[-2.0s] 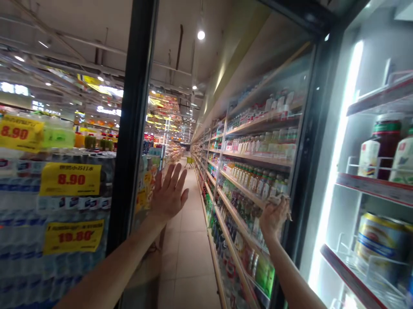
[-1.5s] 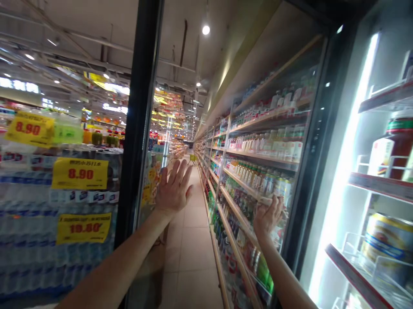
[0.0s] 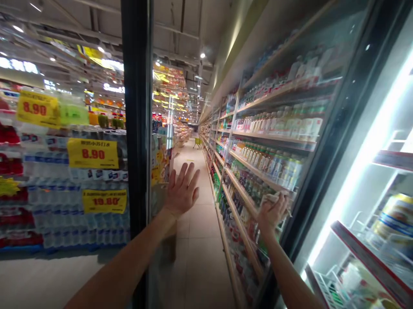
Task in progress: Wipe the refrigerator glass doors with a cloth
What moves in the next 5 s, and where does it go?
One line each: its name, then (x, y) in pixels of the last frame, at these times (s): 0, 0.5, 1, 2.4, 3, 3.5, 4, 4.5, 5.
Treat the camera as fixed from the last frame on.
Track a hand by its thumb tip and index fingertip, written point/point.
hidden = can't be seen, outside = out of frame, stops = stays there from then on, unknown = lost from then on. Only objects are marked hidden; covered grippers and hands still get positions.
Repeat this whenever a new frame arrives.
small light-colored cloth: (275, 200) (286, 192) (293, 186) (264, 172) (221, 186) (233, 178) (219, 178) (256, 164) (265, 161)
right hand: (267, 203)/(280, 193) (277, 195)/(290, 185) (286, 188)/(297, 180) (254, 181)/(258, 170) (225, 195)/(215, 188) (233, 189)/(225, 180) (224, 187)/(213, 179) (248, 177)/(248, 163) (256, 173)/(260, 158)

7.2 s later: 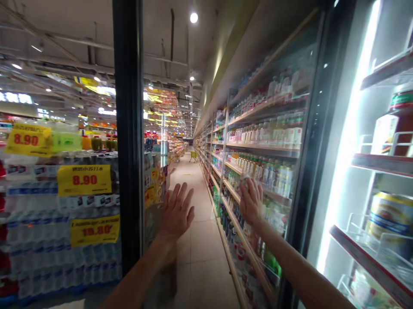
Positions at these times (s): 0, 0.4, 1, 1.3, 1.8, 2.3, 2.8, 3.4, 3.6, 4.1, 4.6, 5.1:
small light-colored cloth: (247, 185) (245, 175) (217, 195) (293, 156) (266, 158) (233, 157) (229, 166) (248, 143) (213, 196) (219, 200) (226, 196) (216, 213)
black-framed glass refrigerator door: (216, 165) (217, 164) (222, 165) (221, 164) (223, 163) (225, 163) (230, 159) (225, 161) (227, 161) (227, 161) (224, 164) (221, 164)
right hand: (245, 196)/(243, 183) (241, 189)/(241, 175) (227, 198)/(214, 193) (285, 159)/(293, 147) (262, 166)/(262, 153) (230, 167)/(222, 157) (232, 179)/(223, 170) (243, 159)/(241, 144) (223, 199)/(210, 197) (228, 204)/(215, 202) (234, 203)/(222, 199) (225, 217)/(212, 215)

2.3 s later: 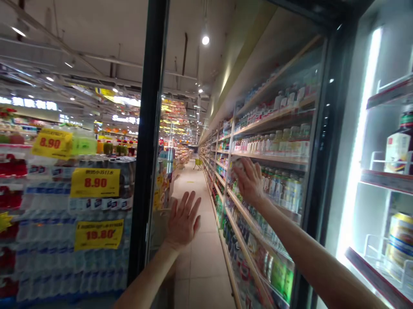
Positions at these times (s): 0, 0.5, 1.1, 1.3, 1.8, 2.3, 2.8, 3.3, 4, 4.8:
small light-colored cloth: (240, 167) (236, 176) (256, 154) (220, 205) (225, 209) (232, 206) (222, 223) (244, 220) (274, 189) (271, 153)
right hand: (236, 177)/(230, 166) (239, 189)/(230, 179) (250, 170)/(249, 155) (229, 208)/(217, 206) (234, 214)/(221, 212) (240, 214)/(228, 209) (231, 228)/(218, 225) (250, 229)/(238, 222) (266, 202)/(270, 187) (269, 165)/(266, 152)

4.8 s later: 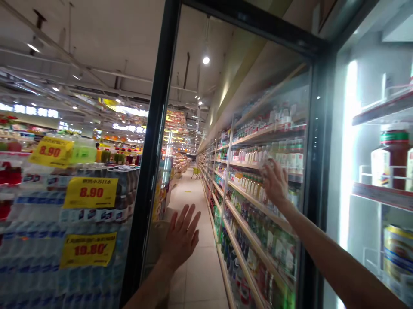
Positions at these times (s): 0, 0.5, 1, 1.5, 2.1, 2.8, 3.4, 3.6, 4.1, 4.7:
small light-colored cloth: (268, 166) (223, 172) (227, 149) (224, 135) (187, 229) (236, 189) (237, 217) (222, 271) (255, 238) (267, 221)
left hand: (197, 229)/(202, 213) (197, 229)/(201, 213) (186, 191)/(184, 174) (183, 196)/(183, 180) (157, 229)/(163, 210) (180, 231)/(183, 211) (183, 229)/(184, 212) stops
right hand: (267, 178)/(264, 165) (229, 185)/(218, 176) (231, 163)/(224, 148) (228, 148)/(223, 133) (201, 235)/(184, 234) (236, 208)/(229, 195) (237, 236)/(229, 223) (233, 275)/(219, 272) (257, 255)/(248, 240) (264, 235)/(262, 220)

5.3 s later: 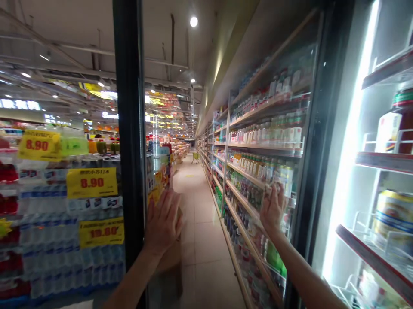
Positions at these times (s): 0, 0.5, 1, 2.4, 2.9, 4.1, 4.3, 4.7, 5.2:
small light-colored cloth: (274, 189) (274, 184) (267, 179) (204, 175) (214, 186) (199, 131) (228, 172) (220, 156) (215, 187)
black-framed glass refrigerator door: (219, 165) (223, 165) (224, 165) (231, 157) stops
left hand: (182, 211)/(180, 196) (182, 212)/(180, 196) (182, 212)/(181, 196) (207, 193)/(209, 177) (208, 197)/(217, 187) (207, 152)/(210, 138) (223, 185)/(232, 178) (221, 174)/(228, 164) (209, 199)/(219, 191)
right hand: (265, 197)/(271, 184) (265, 194)/(272, 179) (258, 189)/(262, 174) (248, 192)/(250, 178) stops

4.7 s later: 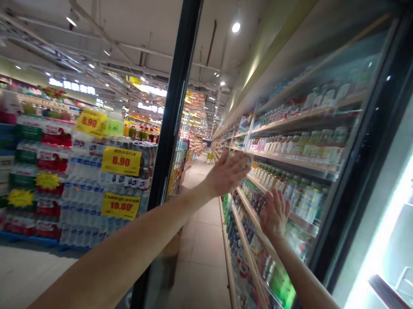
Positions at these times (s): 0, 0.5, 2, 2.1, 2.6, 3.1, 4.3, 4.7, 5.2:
small light-colored cloth: (244, 160) (232, 191) (224, 162) (222, 145) (239, 153) (235, 163) (229, 197) (257, 188) (257, 164)
black-framed glass refrigerator door: (253, 167) (252, 167) (250, 168) (250, 168) (249, 168) (249, 167) (248, 168) (245, 169) (247, 165)
left hand: (241, 179)/(250, 171) (224, 201)/(235, 196) (222, 181)/(232, 170) (223, 168)/(230, 153) (235, 178)/(245, 165) (230, 184)/(241, 173) (222, 213)/(232, 204) (251, 204)/(261, 195) (245, 193)/(258, 170)
right hand: (264, 207)/(269, 193) (264, 207)/(269, 192) (263, 206)/(268, 193) (264, 207)/(268, 192) (265, 207)/(270, 192) (265, 207)/(269, 193) (265, 207)/(270, 193) (268, 211)/(276, 196) (253, 196)/(259, 177)

